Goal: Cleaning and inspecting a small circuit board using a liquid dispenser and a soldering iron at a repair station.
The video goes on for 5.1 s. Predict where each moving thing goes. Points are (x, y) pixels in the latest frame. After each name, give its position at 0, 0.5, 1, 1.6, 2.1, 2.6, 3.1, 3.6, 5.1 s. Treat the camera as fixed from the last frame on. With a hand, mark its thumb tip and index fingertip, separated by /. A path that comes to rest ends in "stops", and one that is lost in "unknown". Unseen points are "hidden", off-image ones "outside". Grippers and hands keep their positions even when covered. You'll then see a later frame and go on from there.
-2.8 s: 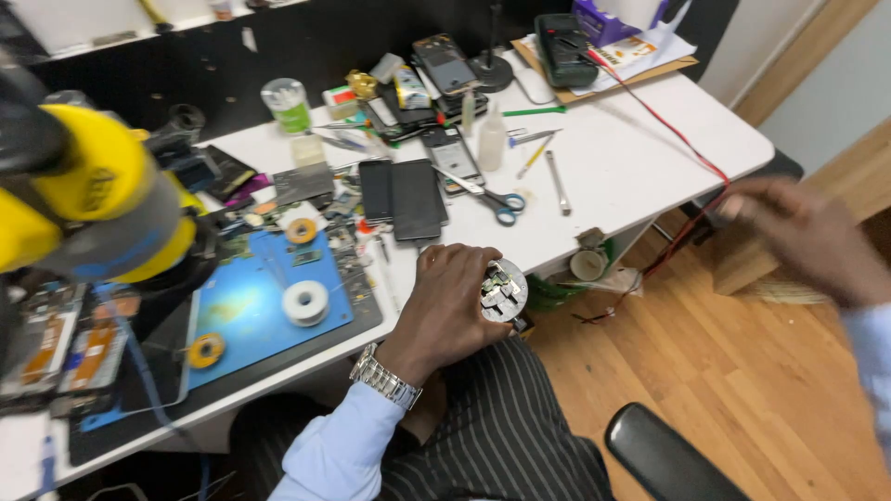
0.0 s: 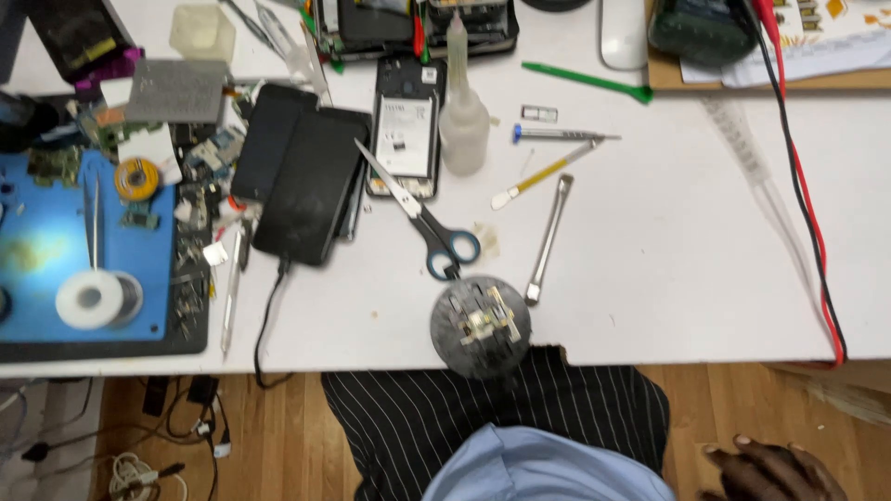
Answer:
round black circuit board holder: (480, 327) (480, 327) (480, 327) (469, 335) (476, 333) (481, 295) (473, 306) (561, 318) (561, 318)
small green circuit board: (487, 319) (487, 319) (487, 319) (487, 319) (487, 319) (483, 282) (467, 255) (428, 220) hidden
double-ended metal brush: (548, 239) (548, 239) (585, 261) hidden hidden hidden hidden hidden (645, 261)
needle-tip plastic dispenser bottle: (464, 128) (464, 128) (464, 128) (464, 128) (464, 128) (464, 128) (464, 128) (464, 128) (392, 299)
scissors with black and blue handles: (422, 217) (422, 217) (367, 231) (341, 223) stops
right hand: (708, 487)/(713, 447) (677, 423)/(662, 417) (574, 289)/(554, 277) (459, 202)/(482, 149) (469, 404)/(520, 402) (526, 333)/(533, 331) (532, 346)/(532, 322) (527, 219)/(536, 170) (703, 220)/(611, 256)

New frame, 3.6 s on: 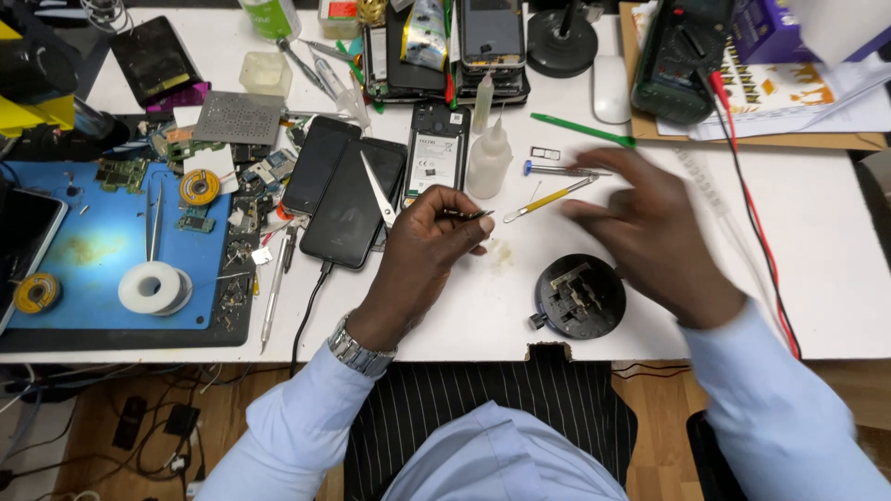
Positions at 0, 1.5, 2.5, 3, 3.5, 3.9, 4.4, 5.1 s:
small green circuit board: (473, 216) hidden (482, 250) stops
double-ended metal brush: hidden (644, 230) (588, 229) (577, 236) (577, 240) (579, 241) (723, 199) (712, 193)
needle-tip plastic dispenser bottle: (487, 161) (447, 272) (423, 299) (419, 277) (426, 271) (428, 271) (575, 193) (656, 224)
left hand: (487, 223)/(476, 215) (488, 313)/(497, 230) (453, 329)/(456, 271) (449, 314)/(458, 252) (457, 306)/(473, 250) (457, 305)/(476, 247) (597, 225)/(587, 169) (474, 252)/(467, 269)
right hand: (564, 209)/(572, 170) (707, 196)/(635, 232) (611, 215)/(576, 236) (609, 239)/(597, 246) (621, 243)/(609, 250) (622, 244)/(610, 251) (732, 202)/(727, 182) (648, 221)/(703, 180)

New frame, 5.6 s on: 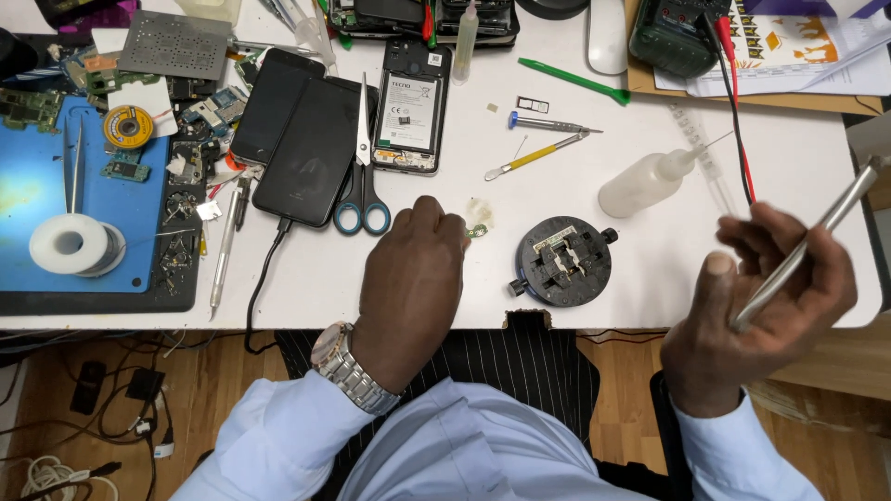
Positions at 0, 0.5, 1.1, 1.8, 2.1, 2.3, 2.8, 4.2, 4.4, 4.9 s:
small green circuit board: (473, 231) (568, 258) (574, 261) (572, 260) (575, 261) stops
double-ended metal brush: (807, 242) (702, 269) (680, 292) (629, 302) (650, 300) (660, 292) (630, 318) (670, 286) (665, 287) (732, 178)
left hand: (460, 239)/(451, 247) (563, 267)/(565, 268) (558, 265)/(567, 259) (562, 265)/(569, 265) (559, 266)/(570, 261) (560, 265)/(570, 256) (555, 275)/(572, 257) stops
right hand: (729, 253)/(813, 237) (680, 289)/(698, 257) (663, 283)/(665, 284) (613, 303)/(616, 294) (635, 290)/(624, 302) (642, 285)/(656, 283) (609, 311)/(610, 304) (651, 287)/(750, 290) (646, 283)/(667, 284) (639, 197)/(705, 156)

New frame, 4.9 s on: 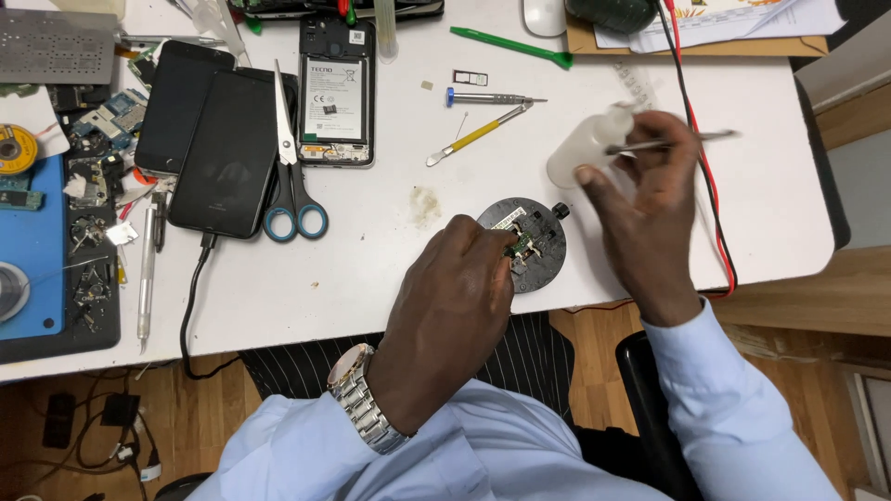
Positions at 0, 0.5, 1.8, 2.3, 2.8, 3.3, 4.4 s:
small green circuit board: (519, 245) hidden (541, 236) (541, 236) (532, 240) (526, 243) (521, 243)
double-ended metal brush: (671, 142) (613, 247) (616, 205) (615, 206) (651, 186) (711, 148) (597, 278)
needle-tip plastic dispenser bottle: (588, 149) (541, 254) (416, 213) (413, 212) (570, 204) (639, 167) (641, 175)
left hand: (502, 263)/(515, 241) (544, 297)/(539, 189) (445, 243)/(411, 186) (443, 238)/(405, 185) (572, 244)/(545, 173) (517, 251)/(504, 254) (493, 253)/(502, 262)
right hand: (579, 171)/(642, 120) (543, 302)/(595, 240) (649, 188)/(615, 200) (647, 190)/(615, 201) (607, 237)/(646, 166) (626, 183)/(696, 140) (575, 275)/(574, 271)

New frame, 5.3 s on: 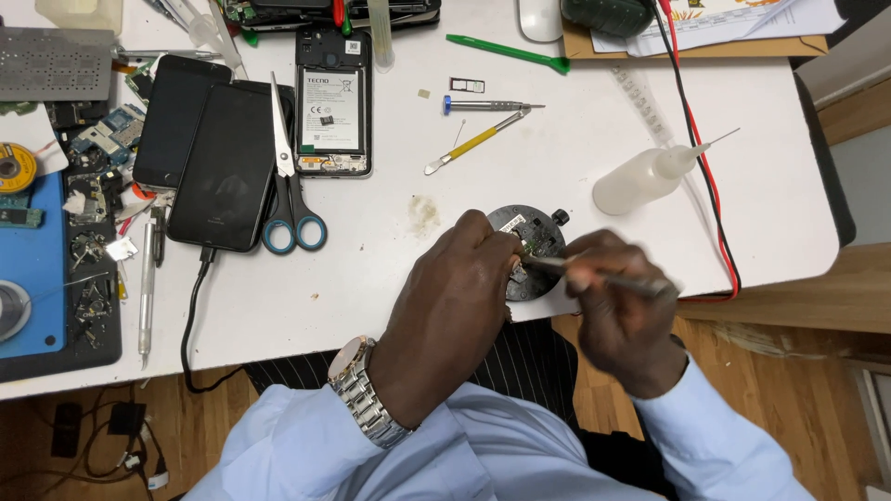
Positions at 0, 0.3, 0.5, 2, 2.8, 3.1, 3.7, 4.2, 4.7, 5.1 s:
small green circuit board: (521, 253) (519, 252) (519, 251) (520, 253) (391, 312) (389, 390) (439, 392) (428, 394) (426, 395) (401, 369)
double-ended metal brush: (599, 276) (598, 273) (599, 272) (605, 263) (552, 284) (589, 379) (615, 386) (611, 383) (611, 388) (610, 369)
left hand: (496, 259)/(506, 268) (506, 256)/(503, 272) (502, 257)/(503, 270) (504, 258)/(505, 273) (250, 396)/(367, 291) (236, 467)/(336, 366) (343, 475)/(384, 411) (325, 470)/(380, 375) (332, 462)/(385, 369) (334, 474)/(399, 335)
right hand: (581, 274)/(574, 269) (583, 277)/(577, 266) (583, 276)/(576, 268) (590, 256)/(581, 258) (458, 297)/(482, 232) (447, 377)/(471, 309) (481, 378)/(494, 328) (484, 390)/(499, 320) (480, 389)/(490, 321) (493, 368)/(505, 294)

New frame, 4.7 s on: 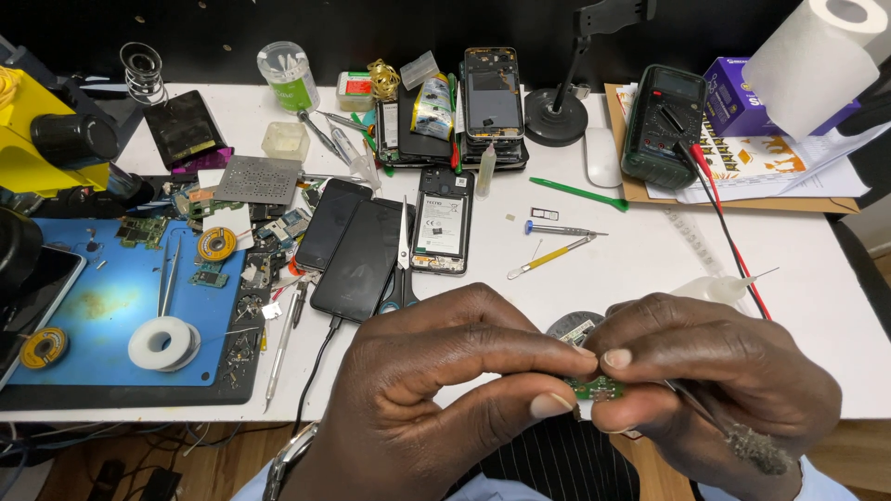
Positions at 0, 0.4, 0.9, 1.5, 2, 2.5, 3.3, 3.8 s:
small green circuit board: (592, 387) (575, 370) (567, 348) (565, 333) (561, 331) (553, 327) (577, 330) (581, 339)
double-ended metal brush: (707, 411) (705, 398) (704, 393) (696, 376) (686, 381) (678, 390) (718, 366) (693, 352)
left hand: (561, 397)/(582, 357) (567, 399)/(589, 340) (558, 364)/(585, 331) (553, 355)/(574, 310) (549, 364)/(567, 309) (550, 350)/(567, 296) (586, 332)/(597, 318) (586, 330)/(591, 315)
right hand: (605, 412)/(617, 359) (620, 391)/(621, 347) (625, 362)/(597, 335) (622, 346)/(601, 330) (610, 349)/(611, 304) (592, 341)/(605, 307) (729, 336)/(667, 349) (657, 342)/(647, 346)

